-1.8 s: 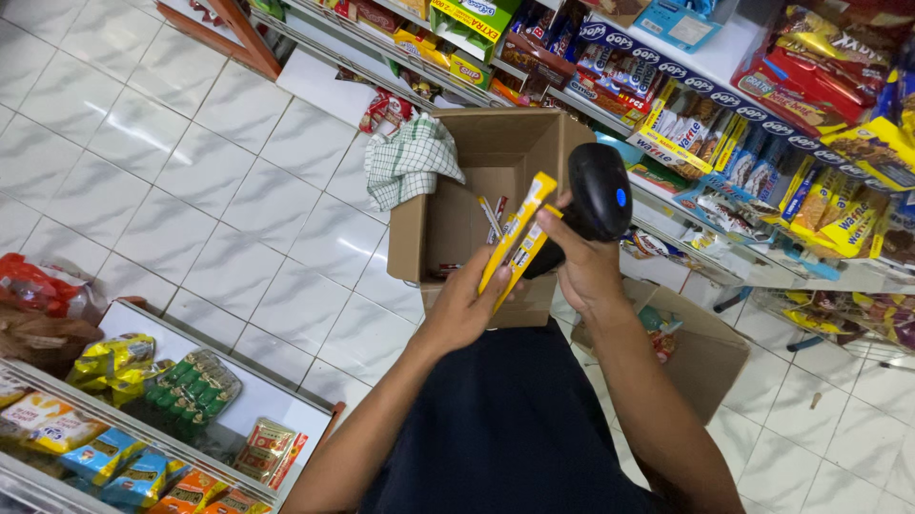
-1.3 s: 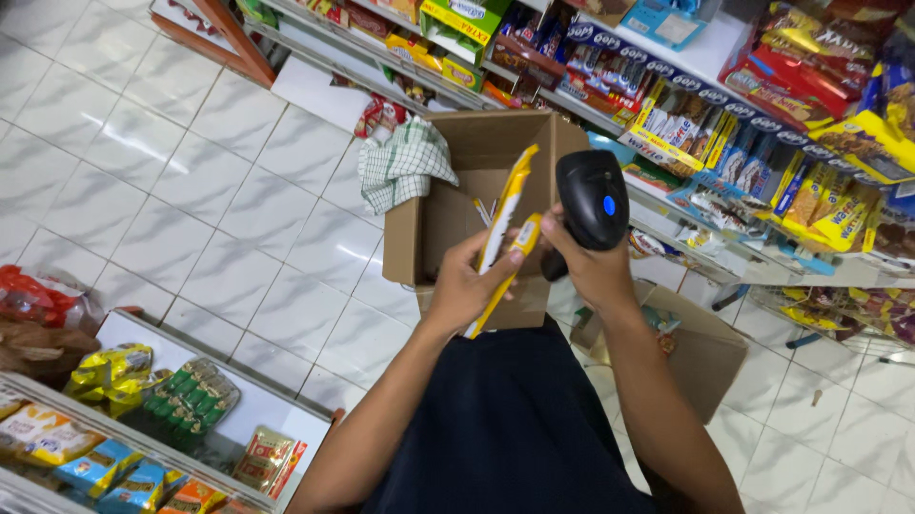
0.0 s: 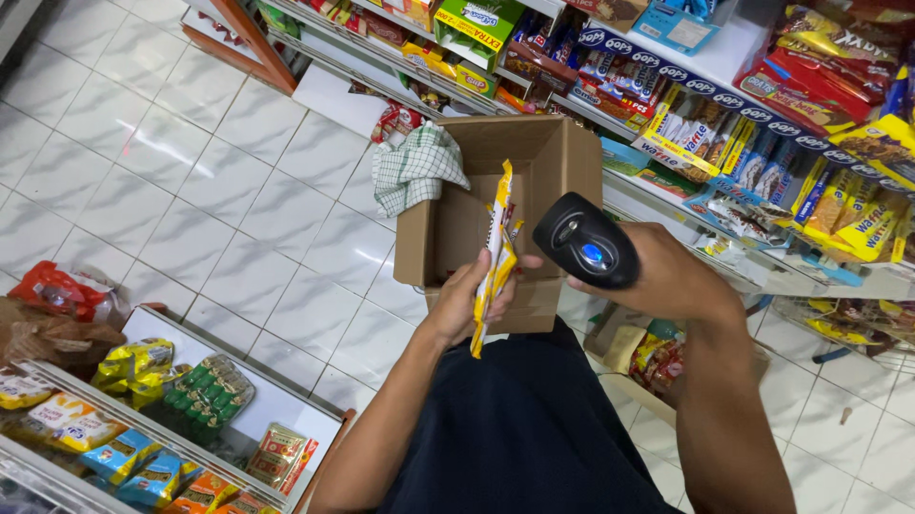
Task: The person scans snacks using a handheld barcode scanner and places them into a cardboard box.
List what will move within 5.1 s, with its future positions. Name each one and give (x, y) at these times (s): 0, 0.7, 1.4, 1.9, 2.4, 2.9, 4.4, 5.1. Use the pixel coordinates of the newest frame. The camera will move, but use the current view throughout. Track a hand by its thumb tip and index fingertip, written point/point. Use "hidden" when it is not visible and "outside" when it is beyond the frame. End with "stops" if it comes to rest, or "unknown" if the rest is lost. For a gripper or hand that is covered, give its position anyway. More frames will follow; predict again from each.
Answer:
black handheld barcode scanner: (586, 243) (595, 238) (620, 179) (709, 229) outside outside outside outside
yellow and white wafer stick packet: (497, 228) (503, 245) (531, 250) (587, 239) outside outside outside hidden
yellow and white wafer stick packet: (490, 293) (480, 313) (486, 319) (518, 234) (648, 132) outside outside outside
left hand: (482, 246)/(536, 261) (485, 274)/(531, 289) (507, 282)/(537, 304) (528, 240)/(539, 227) (700, 143)/(718, 108) outside outside outside
right hand: (573, 290)/(586, 260) (584, 290)/(582, 257) (564, 208)/(580, 188) (634, 249)/(663, 225) outside outside outside outside

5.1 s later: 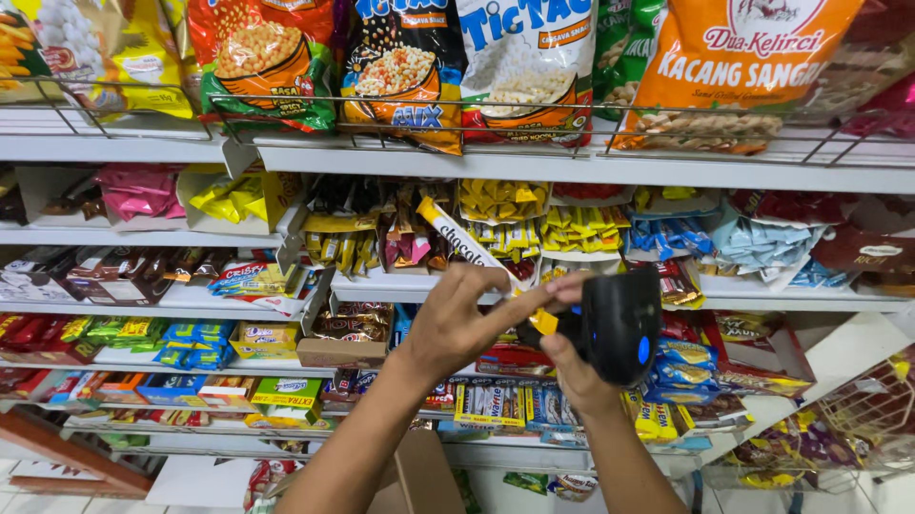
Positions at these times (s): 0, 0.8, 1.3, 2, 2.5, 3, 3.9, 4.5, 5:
black handheld barcode scanner: (618, 323) (574, 361) (522, 367) (519, 282) (523, 293) (518, 288) (474, 389) (452, 452) (495, 450)
yellow and white wafer stick packet: (483, 263) (527, 243) (531, 233) (523, 197) (523, 210) (516, 211) hidden hidden hidden
left hand: (512, 309)/(550, 287) (534, 309)/(549, 275) (535, 306)/(530, 267) (513, 228)/(518, 202) (503, 217)/(507, 201) (502, 256)/(515, 226) (410, 392)/(405, 378) outside/(389, 508) (459, 508)/(460, 496)
right hand: (544, 336)/(562, 298) (536, 308)/(576, 298) (516, 311)/(529, 295) (505, 276)/(528, 218) (508, 273)/(529, 226) (496, 280)/(523, 226) (442, 402)/(436, 386) (436, 471)/(433, 450) (478, 462)/(470, 458)

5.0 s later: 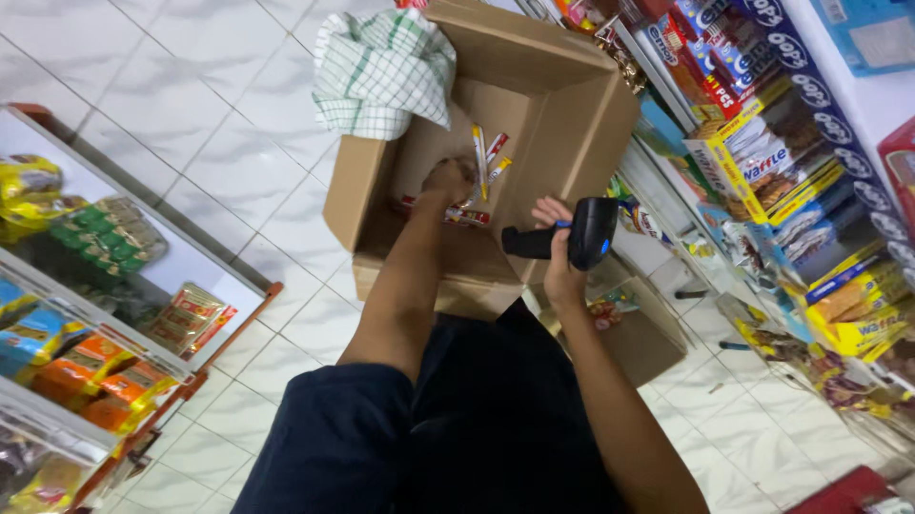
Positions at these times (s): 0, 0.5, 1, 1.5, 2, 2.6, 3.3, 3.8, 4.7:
black handheld barcode scanner: (588, 233) (593, 226) (590, 220) (595, 220) (592, 220) (590, 211) (568, 179) (472, 94) (518, 145)
green and white checked cloth: (382, 74) (382, 74) (382, 74) (382, 74) (382, 74) (382, 74) (382, 74) (367, 83) (401, 172)
yellow and white wafer stick packet: (480, 161) (480, 161) (480, 161) (478, 121) (473, 188) (496, 149) (464, 184) (310, 226) hidden
yellow and white wafer stick packet: (496, 173) (496, 173) (496, 137) (488, 105) (502, 125) (505, 134) (476, 152) (328, 237) (244, 277)
left hand: (466, 187)/(473, 177) (494, 167)/(479, 160) (485, 172)/(473, 158) (474, 150)/(456, 126) (482, 153)/(471, 141) (499, 158)/(489, 156) (492, 159)/(492, 153) (388, 178)/(397, 176) (410, 159)/(415, 144)
right hand: (565, 228)/(549, 202) (568, 231)/(547, 207) (564, 222)/(541, 204) (568, 223)/(544, 205) (562, 223)/(543, 210) (561, 218)/(545, 201) (545, 188)/(528, 172) (440, 128)/(463, 110) (439, 157)/(485, 110)

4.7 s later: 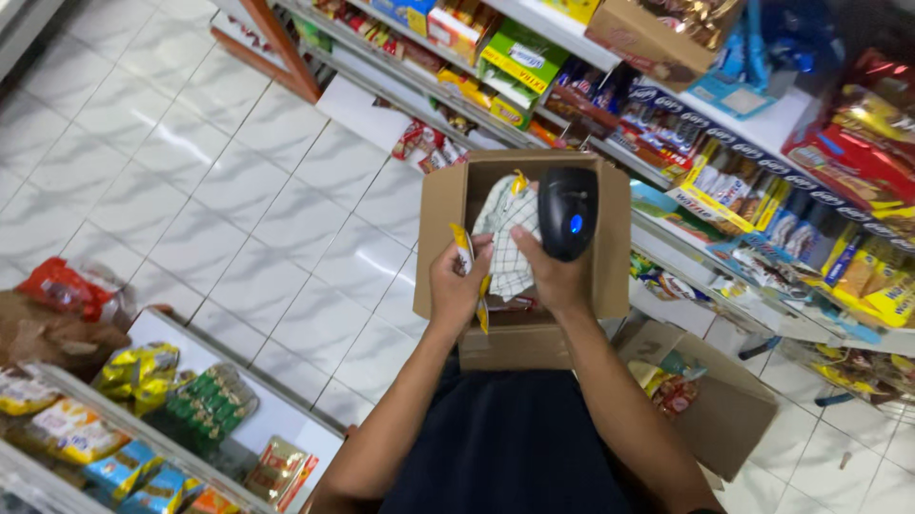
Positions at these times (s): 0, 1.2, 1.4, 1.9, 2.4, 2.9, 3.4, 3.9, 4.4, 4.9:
black handheld barcode scanner: (566, 213) (537, 238) (508, 245) (546, 240) (533, 240) (516, 212) (511, 221) (536, 224) (540, 236) (546, 243)
green and white checked cloth: (506, 236) (500, 281) (484, 278) (486, 265) (496, 250) (474, 251) (461, 233) (444, 220) stops
yellow and white wafer stick packet: (513, 193) (464, 270) (471, 254) (488, 217) (472, 224) (387, 240) (415, 247) (422, 251) (409, 246) (430, 233)
yellow and white wafer stick packet: (470, 271) (415, 204) (414, 195) (351, 199) (458, 235) (411, 260) (435, 263) (447, 254) (437, 240) (430, 250)
left hand: (490, 250)/(490, 239) (419, 204)/(434, 214) (421, 194)/(437, 201) (354, 188)/(371, 193) (481, 260)/(483, 255) (399, 240)/(420, 239) (438, 253)/(449, 244) (449, 252)/(451, 244) (438, 237)/(431, 231) (476, 255)/(460, 236)
right hand: (515, 237)/(536, 199) (506, 282)/(512, 234) (483, 286)/(488, 247) (503, 273)/(509, 241) (491, 269)/(509, 227) (488, 249)/(499, 221) (488, 248)/(499, 229) (508, 246)/(514, 237) (501, 259)/(509, 240) (501, 263)/(511, 245)

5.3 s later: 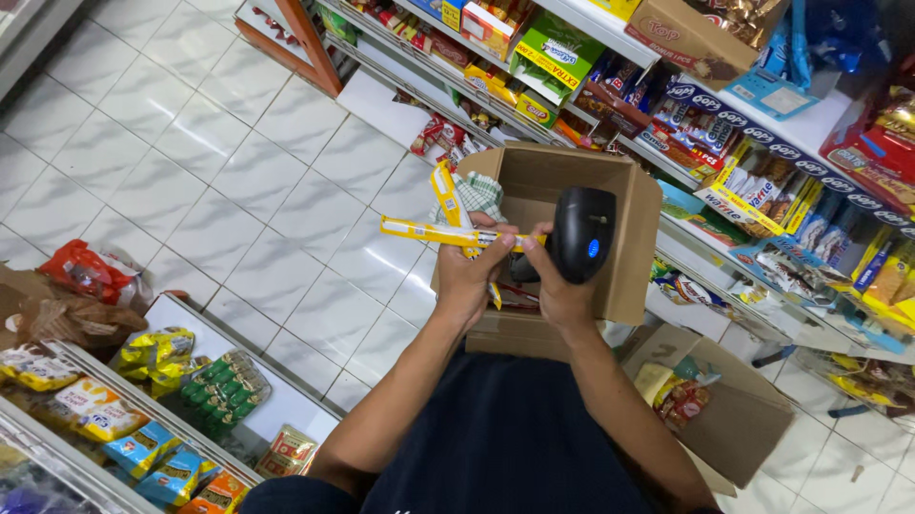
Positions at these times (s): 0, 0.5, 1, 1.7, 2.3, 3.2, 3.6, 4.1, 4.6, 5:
black handheld barcode scanner: (582, 234) (578, 225) (531, 274) (575, 250) (558, 259) (575, 249) (574, 255) (535, 282) (590, 264) (586, 272)
yellow and white wafer stick packet: (456, 214) (454, 211) (434, 200) (448, 211) (466, 220) (459, 234) (449, 219) (451, 213) (472, 226) (545, 269)
yellow and white wafer stick packet: (457, 236) (451, 242) (439, 226) (449, 234) (459, 243) (456, 250) (444, 235) (443, 227) (456, 238) (520, 276)
left hand: (509, 237)/(491, 222) (508, 241)/(487, 218) (487, 221)/(467, 200) (493, 235)/(482, 213) (473, 223)/(484, 215) (498, 252)/(491, 233) (478, 226)/(470, 209) (482, 217)/(477, 203) (509, 237)/(503, 222) (524, 259)/(557, 243)
right hand: (529, 245)/(547, 229) (531, 234)/(543, 221) (501, 301)/(506, 290) (533, 271)/(543, 248) (516, 280)/(528, 261) (528, 262)/(541, 248) (533, 270)/(539, 263) (499, 301)/(507, 294) (549, 273)/(555, 261) (554, 292)/(556, 275)

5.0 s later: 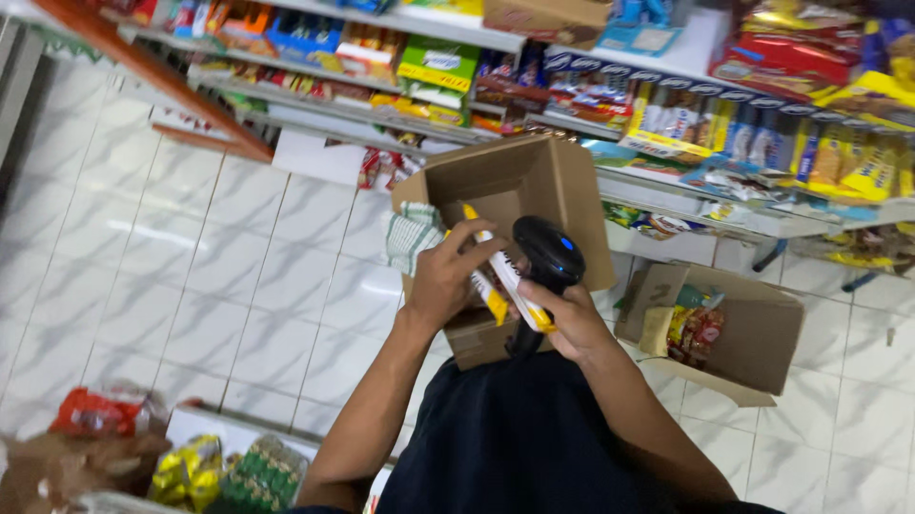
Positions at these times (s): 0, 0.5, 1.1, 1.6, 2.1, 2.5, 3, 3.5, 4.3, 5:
black handheld barcode scanner: (548, 254) (686, 261) outside outside outside outside outside outside outside outside
yellow and white wafer stick packet: (506, 268) (610, 199) outside outside outside outside outside hidden hidden hidden
yellow and white wafer stick packet: (482, 286) (517, 244) (877, 101) outside outside outside outside outside outside outside
left hand: (481, 267)/(502, 242) (575, 221)/(578, 182) outside unknown
right hand: (524, 286)/(522, 267) (618, 276)/(640, 258) (911, 214)/outside outside outside outside outside unknown

